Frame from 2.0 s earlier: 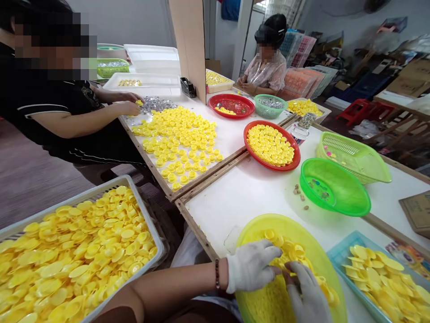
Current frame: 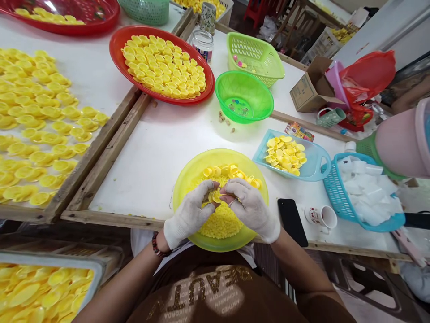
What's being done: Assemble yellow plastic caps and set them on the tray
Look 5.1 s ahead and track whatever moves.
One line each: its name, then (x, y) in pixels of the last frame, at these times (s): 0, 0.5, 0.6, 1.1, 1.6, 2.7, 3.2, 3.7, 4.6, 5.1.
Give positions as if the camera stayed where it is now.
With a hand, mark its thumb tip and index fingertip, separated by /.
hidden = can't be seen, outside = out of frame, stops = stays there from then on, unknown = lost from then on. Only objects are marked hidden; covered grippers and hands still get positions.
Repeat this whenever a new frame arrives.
yellow plastic cap: (216, 196) (215, 193) (217, 195) (216, 195) (213, 192) (130, 194) stops
yellow plastic cap: hidden hidden hidden hidden hidden hidden (218, 189) (217, 191) (214, 195) (215, 198)
left hand: (216, 201)/(218, 188) (215, 201)/(217, 186) (215, 200)/(218, 188) (214, 201)/(217, 189) (212, 199)/(211, 182) (141, 190)/(135, 177) (212, 197)/(217, 184) (205, 200)/(208, 194) (213, 200)/(213, 191) (213, 203)/(214, 197)
right hand: (225, 196)/(220, 196) (229, 216)/(224, 215) (229, 219)/(225, 222) (226, 194)/(220, 192) (226, 217)/(222, 221) unknown

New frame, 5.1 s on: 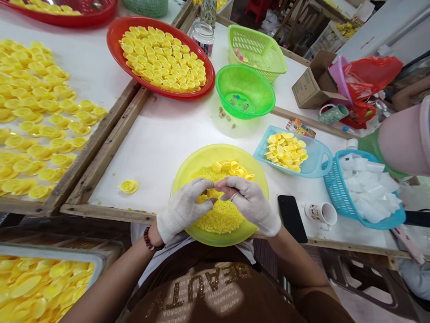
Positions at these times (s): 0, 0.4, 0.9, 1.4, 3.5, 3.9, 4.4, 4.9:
yellow plastic cap: (214, 193) (161, 156) (147, 166) stops
yellow plastic cap: hidden hidden (209, 196) (212, 192) (149, 155) stops
left hand: (212, 198)/(213, 192) (169, 162)/(161, 154) (187, 177)/(188, 167) (209, 197)/(213, 189) (188, 171)/(188, 163) (213, 189)/(220, 190) (225, 200)/(225, 194) (214, 195)/(219, 186)
right hand: (228, 190)/(219, 187) (230, 198)/(229, 198) (222, 195)/(218, 195) (223, 218)/(220, 217) unknown

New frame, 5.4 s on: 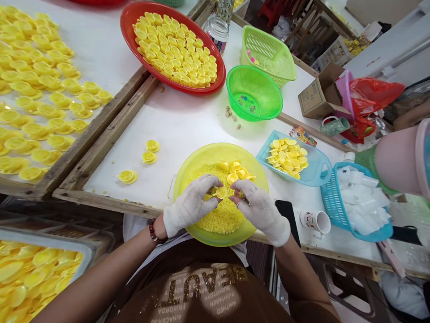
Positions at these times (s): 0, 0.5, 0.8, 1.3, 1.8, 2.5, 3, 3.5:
yellow plastic cap: (222, 191) (188, 171) (151, 174) (153, 178) stops
yellow plastic cap: hidden hidden (224, 180) (220, 187) (216, 185) (215, 188) (155, 152) hidden
left hand: (216, 197)/(220, 189) (191, 176)/(191, 165) (159, 175)/(156, 169) (217, 201)/(217, 192) (212, 194)/(216, 185) (218, 195)/(220, 183) (154, 158)/(153, 148) unknown
right hand: (232, 198)/(228, 192) (232, 194)/(228, 187) (233, 186)/(228, 186) (231, 197)/(223, 187) (227, 214)/(220, 212) (225, 213)/(224, 214) (229, 171)/(224, 170) (228, 195)/(226, 194)

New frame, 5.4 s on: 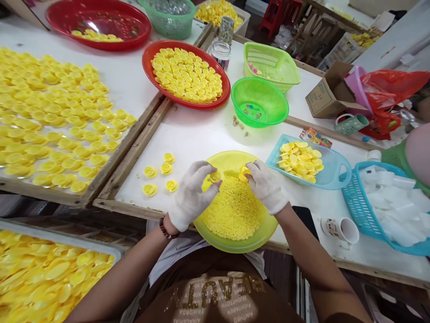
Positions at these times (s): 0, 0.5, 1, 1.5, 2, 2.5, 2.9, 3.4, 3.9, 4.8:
yellow plastic cap: (214, 177) (197, 172) (183, 169) stops
yellow plastic cap: (245, 172) (238, 175) (225, 190) (230, 192) (229, 190) (229, 193) (209, 171) (195, 162) (185, 155) (185, 155)
yellow plastic cap: hidden hidden hidden hidden hidden hidden hidden (236, 178) (225, 197) (226, 195)
left hand: (216, 179)/(214, 170) (191, 169)/(194, 161) (224, 196)/(229, 180) (231, 197)/(230, 188) (231, 195)/(233, 184) (227, 197)/(232, 188) (213, 175)/(212, 166) (201, 161)/(200, 151) (221, 202)/(229, 192) (222, 202)/(231, 185)
right hand: (246, 179)/(237, 176) (246, 171)/(241, 174) (232, 216)/(228, 205) (239, 198)/(236, 196) (243, 213)/(238, 213) (241, 190)/(235, 191) (245, 205)/(242, 205) (238, 181)/(235, 181) (235, 208)/(233, 202) (243, 203)/(235, 202)

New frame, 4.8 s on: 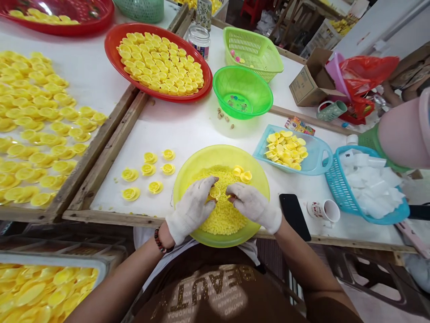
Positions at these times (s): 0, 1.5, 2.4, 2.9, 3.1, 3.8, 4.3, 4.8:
yellow plastic cap: (214, 192) (153, 143) stops
yellow plastic cap: (237, 171) (222, 195) (229, 195) (220, 192) (221, 193) (126, 157) (132, 162) (132, 162)
yellow plastic cap: (246, 177) (246, 177) (246, 177) (246, 177) (246, 177) (241, 176) (221, 186) (214, 195)
left hand: (210, 199)/(218, 182) (216, 202)/(219, 197) (225, 200)/(223, 195) (219, 198)/(223, 188) (218, 200)/(222, 190) (130, 161)/(126, 160) (222, 192)/(224, 177) (208, 200)/(212, 196)
right hand: (231, 198)/(224, 198) (226, 221)/(228, 208) (243, 202)/(238, 201) (233, 204)/(230, 209) (232, 193)/(226, 192) (243, 179)/(242, 179) (236, 192)/(231, 197) (223, 216)/(223, 212)

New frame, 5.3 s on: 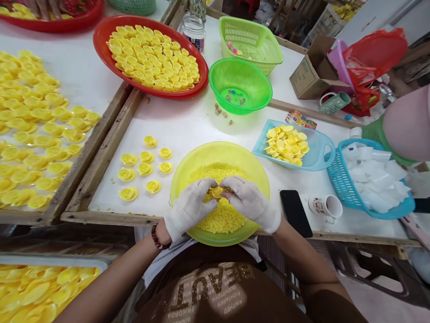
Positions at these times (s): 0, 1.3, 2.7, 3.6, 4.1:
yellow plastic cap: (216, 192) (116, 147) (124, 148) (117, 145) (117, 143)
left hand: (213, 198)/(215, 189) (120, 135)/(114, 130) (67, 202)/(69, 195) (66, 201)/(64, 195) (64, 200)/(61, 196)
right hand: (226, 192)/(220, 190) (214, 185)/(213, 194) (137, 144)/(135, 148) (127, 151)/(122, 138) (120, 150)/(118, 139)

